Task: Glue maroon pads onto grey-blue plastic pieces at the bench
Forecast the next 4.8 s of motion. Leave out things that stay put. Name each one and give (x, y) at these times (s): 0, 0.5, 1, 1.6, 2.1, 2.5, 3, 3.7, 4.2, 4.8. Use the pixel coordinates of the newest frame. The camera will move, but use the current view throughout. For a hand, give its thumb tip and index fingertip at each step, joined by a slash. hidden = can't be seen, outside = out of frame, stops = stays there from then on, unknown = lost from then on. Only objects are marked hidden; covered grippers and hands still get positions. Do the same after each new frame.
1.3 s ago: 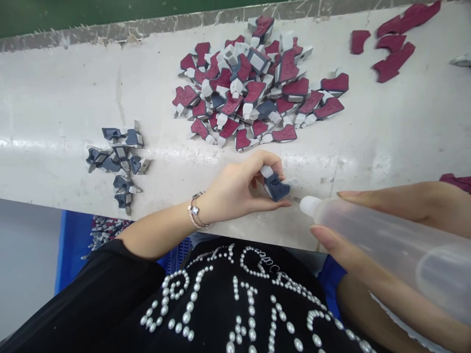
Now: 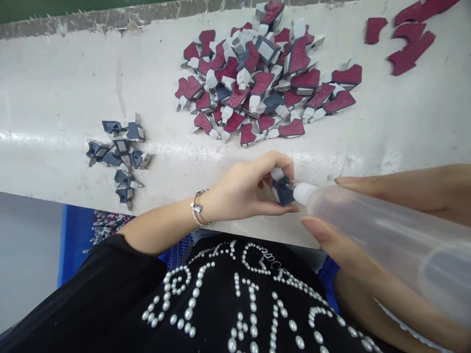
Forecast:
translucent glue bottle: hidden hidden outside (340, 162) stops
grey-blue plastic piece: (283, 188) (280, 182) (277, 181) (284, 184) (286, 188) (298, 207) (304, 206) (301, 209) (307, 218) (315, 238)
maroon pad: hidden hidden hidden hidden (429, 188) (401, 220) (332, 240) (307, 213) (313, 223) (322, 246)
left hand: (296, 212)/(291, 181) (294, 205)/(284, 172) (296, 222)/(277, 171) (295, 201)/(282, 181) (297, 205)/(280, 179) (313, 225)/(292, 201) (320, 222)/(301, 202) (313, 225)/(303, 205) (318, 241)/(311, 221) (329, 274)/(319, 243)

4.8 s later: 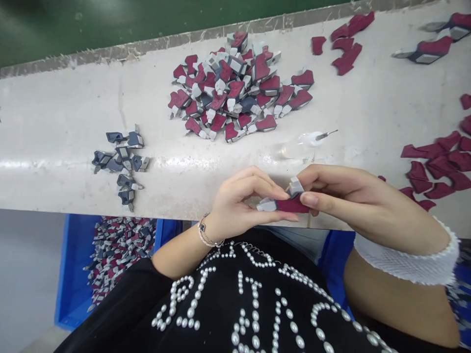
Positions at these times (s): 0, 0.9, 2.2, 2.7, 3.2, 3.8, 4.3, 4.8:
translucent glue bottle: (303, 143) (303, 143) (303, 143) (303, 143) (303, 143) (303, 143) (303, 143) (295, 149)
grey-blue plastic piece: (286, 200) (284, 201) (287, 195) (287, 202) (286, 202) (282, 202) (348, 85) (286, 117)
maroon pad: (291, 205) (288, 205) (288, 201) (290, 208) (292, 208) (286, 211) (349, 83) (286, 117)
grey-blue plastic piece: (135, 138) (135, 138) (135, 138) (135, 138) (135, 138) (135, 138) (135, 138) (144, 137)
left hand: (300, 227)/(287, 201) (298, 224)/(283, 205) (297, 216)/(271, 209) (299, 221)/(272, 213) (296, 222)/(273, 213) (291, 222)/(279, 208) (163, 138)/(155, 124) (139, 139)/(129, 125)
right hand: (296, 194)/(298, 206) (293, 206)/(283, 197) (296, 209)/(268, 186) (297, 209)/(273, 192) (296, 216)/(270, 191) (294, 214)/(279, 202) (357, 60)/(339, 94) (288, 162)/(284, 142)

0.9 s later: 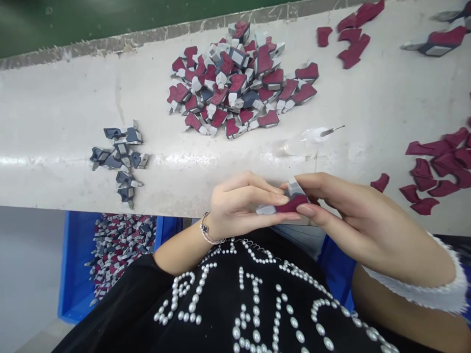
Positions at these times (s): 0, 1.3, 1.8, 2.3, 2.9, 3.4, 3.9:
translucent glue bottle: (309, 138) (309, 138) (309, 138) (309, 138) (309, 138) (309, 138) (298, 146)
grey-blue plastic piece: (287, 200) (290, 193) (290, 200) (290, 200) (285, 201) (357, 79) (290, 113)
maroon pad: (291, 204) (291, 200) (294, 207) (296, 207) (289, 210) (357, 76) (290, 113)
grey-blue plastic piece: (132, 135) (132, 135) (132, 135) (132, 135) (132, 135) (132, 135) (147, 134)
left hand: (301, 223)/(287, 204) (300, 215)/(274, 207) (302, 220)/(274, 212) (299, 221)/(275, 211) (294, 221)/(281, 206) (162, 134)/(155, 120) (138, 135)/(128, 121)
right hand: (297, 205)/(286, 196) (299, 207)/(270, 184) (301, 208)/(276, 190) (299, 214)/(273, 189) (298, 213)/(282, 200) (368, 52)/(346, 89) (291, 160)/(287, 139)

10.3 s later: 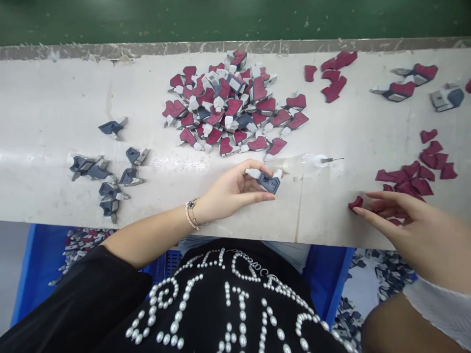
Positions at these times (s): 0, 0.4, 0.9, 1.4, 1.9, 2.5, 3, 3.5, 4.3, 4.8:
grey-blue plastic piece: (267, 181) (266, 186) (266, 188) (262, 184) (265, 185) (260, 174) (261, 180) (264, 185) (270, 197) (269, 196)
maroon pad: (355, 203) (339, 197) (323, 190) (286, 204) (264, 211) (251, 226) (270, 206) (269, 190) (275, 202) (272, 201)
left hand: (273, 200)/(270, 177) (273, 200)/(267, 181) (274, 202)/(265, 183) (272, 197)/(259, 186) (272, 198)/(263, 180) (268, 187)/(257, 170) (270, 193)/(263, 178) (272, 199)/(268, 185) (275, 223)/(274, 198) (274, 219)/(272, 199)
right hand: (359, 210)/(367, 203) (331, 195)/(349, 201) (325, 192)/(319, 182) (293, 204)/(287, 205) (282, 193)/(282, 201) (253, 224)/(252, 234) (278, 205)/(272, 201) (276, 190)/(279, 194) (282, 192)/(275, 201) (281, 193)/(279, 200)

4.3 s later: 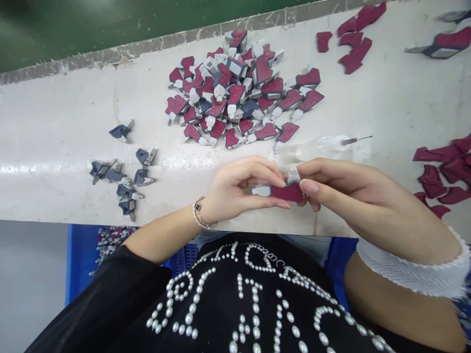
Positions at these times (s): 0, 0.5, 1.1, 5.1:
grey-blue plastic piece: (283, 188) (281, 187) (282, 193) (212, 138)
maroon pad: (288, 193) (285, 192) (287, 198) (216, 143)
left hand: (290, 216)/(286, 188) (288, 212)/(285, 190) (291, 217)/(287, 193) (222, 138)/(214, 138)
right hand: (295, 182)/(288, 192) (295, 182)/(293, 191) (299, 188)/(296, 198) (302, 162)/(296, 146)

